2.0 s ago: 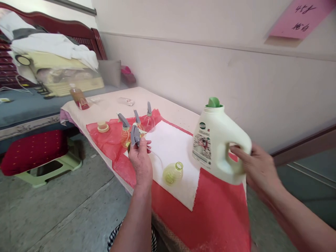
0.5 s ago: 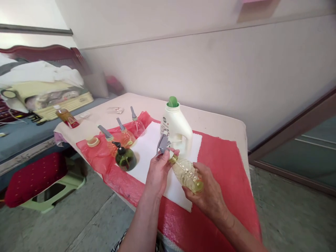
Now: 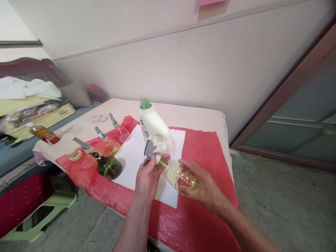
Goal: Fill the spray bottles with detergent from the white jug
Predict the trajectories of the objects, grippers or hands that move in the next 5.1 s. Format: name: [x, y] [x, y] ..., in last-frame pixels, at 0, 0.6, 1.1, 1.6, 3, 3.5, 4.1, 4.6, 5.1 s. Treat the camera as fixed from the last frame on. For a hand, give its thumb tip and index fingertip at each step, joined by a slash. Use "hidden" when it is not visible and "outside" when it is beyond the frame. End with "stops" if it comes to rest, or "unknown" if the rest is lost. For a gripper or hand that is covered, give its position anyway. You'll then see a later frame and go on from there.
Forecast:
yellow ribbed spray bottle: [179, 175] [176, 173] [170, 168] [172, 170] [195, 129] stops
gray trigger spray head: [151, 150] [144, 150] [138, 150] [142, 149] [202, 113] stops
dark green bottle: [109, 167] [109, 167] [109, 167] [109, 167] [109, 167] [109, 167] [114, 167] [156, 172] [175, 177]
black pump head: [97, 157] [97, 157] [97, 157] [97, 157] [97, 157] [97, 157] [98, 160] [134, 151] [154, 154]
left hand: [155, 155]/[161, 154] [147, 154]/[152, 153] [142, 154]/[147, 153] [145, 154]/[150, 152] [155, 156]/[154, 154] [156, 157]/[157, 156] [104, 157]/[91, 157] [137, 155]/[138, 151] [159, 159]/[159, 153]
right hand: [182, 185]/[179, 162] [189, 171]/[182, 162] [180, 180]/[179, 160] [186, 166]/[178, 164] [193, 128]/[197, 125] [188, 157]/[193, 148] [182, 179]/[181, 175] [189, 172]/[176, 175] [177, 194]/[182, 166]

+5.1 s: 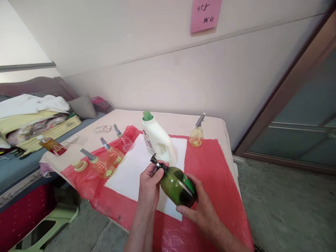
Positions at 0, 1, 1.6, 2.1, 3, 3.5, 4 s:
white detergent jug: [157, 141] [157, 141] [157, 141] [157, 141] [157, 141] [157, 141] [179, 162]
dark green bottle: [178, 187] [185, 209] [182, 205] [180, 192] [164, 189] [147, 183] [147, 183]
black pump head: [157, 163] [168, 170] [165, 167] [163, 165] [101, 174] [95, 176] [97, 174]
left hand: [162, 168]/[161, 163] [169, 176]/[171, 170] [168, 174]/[169, 168] [169, 169]/[167, 164] [102, 171]/[101, 173] [95, 173]/[95, 174] [95, 172]/[97, 172]
right hand: [180, 204]/[184, 175] [197, 194]/[179, 182] [195, 191]/[182, 180] [179, 207]/[183, 174] [162, 201]/[168, 174] [161, 158]/[172, 148] [180, 157]/[190, 160]

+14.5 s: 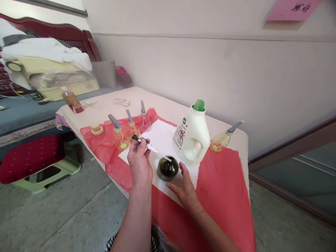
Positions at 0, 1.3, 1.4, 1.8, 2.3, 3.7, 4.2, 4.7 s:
dark green bottle: [168, 169] [231, 177] [231, 178] [217, 178] [210, 178] [202, 178] [204, 193] [196, 187]
black pump head: [140, 141] [171, 147] [172, 147] [172, 145] [169, 147] [170, 147] [176, 156] [171, 151]
left hand: [146, 139]/[144, 140] [201, 155]/[195, 150] [200, 154]/[195, 150] [200, 153]/[197, 148] [192, 150]/[191, 149] [199, 155]/[196, 151] [213, 170]/[207, 161] [201, 163]/[198, 157]
right hand: [169, 183]/[181, 163] [241, 186]/[226, 168] [239, 189]/[228, 168] [233, 177]/[212, 170] [230, 183]/[211, 169] [234, 187]/[213, 169] [215, 182]/[199, 203] [229, 189]/[212, 176]

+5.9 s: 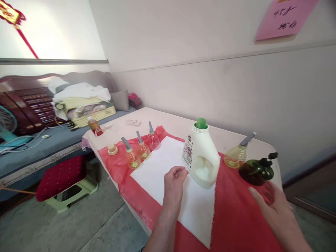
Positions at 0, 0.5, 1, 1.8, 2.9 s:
yellow ribbed spray bottle: [133, 159] [133, 159] [153, 171] [209, 203] [188, 189]
gray trigger spray head: [127, 144] [127, 144] [144, 150] [188, 165] [132, 164]
left hand: [188, 169]/[188, 170] [132, 156]/[122, 157] unknown
right hand: [250, 185]/[263, 179] [231, 211]/[235, 198] [236, 211]/[232, 200] [234, 226]/[227, 198] [199, 197]/[212, 183]

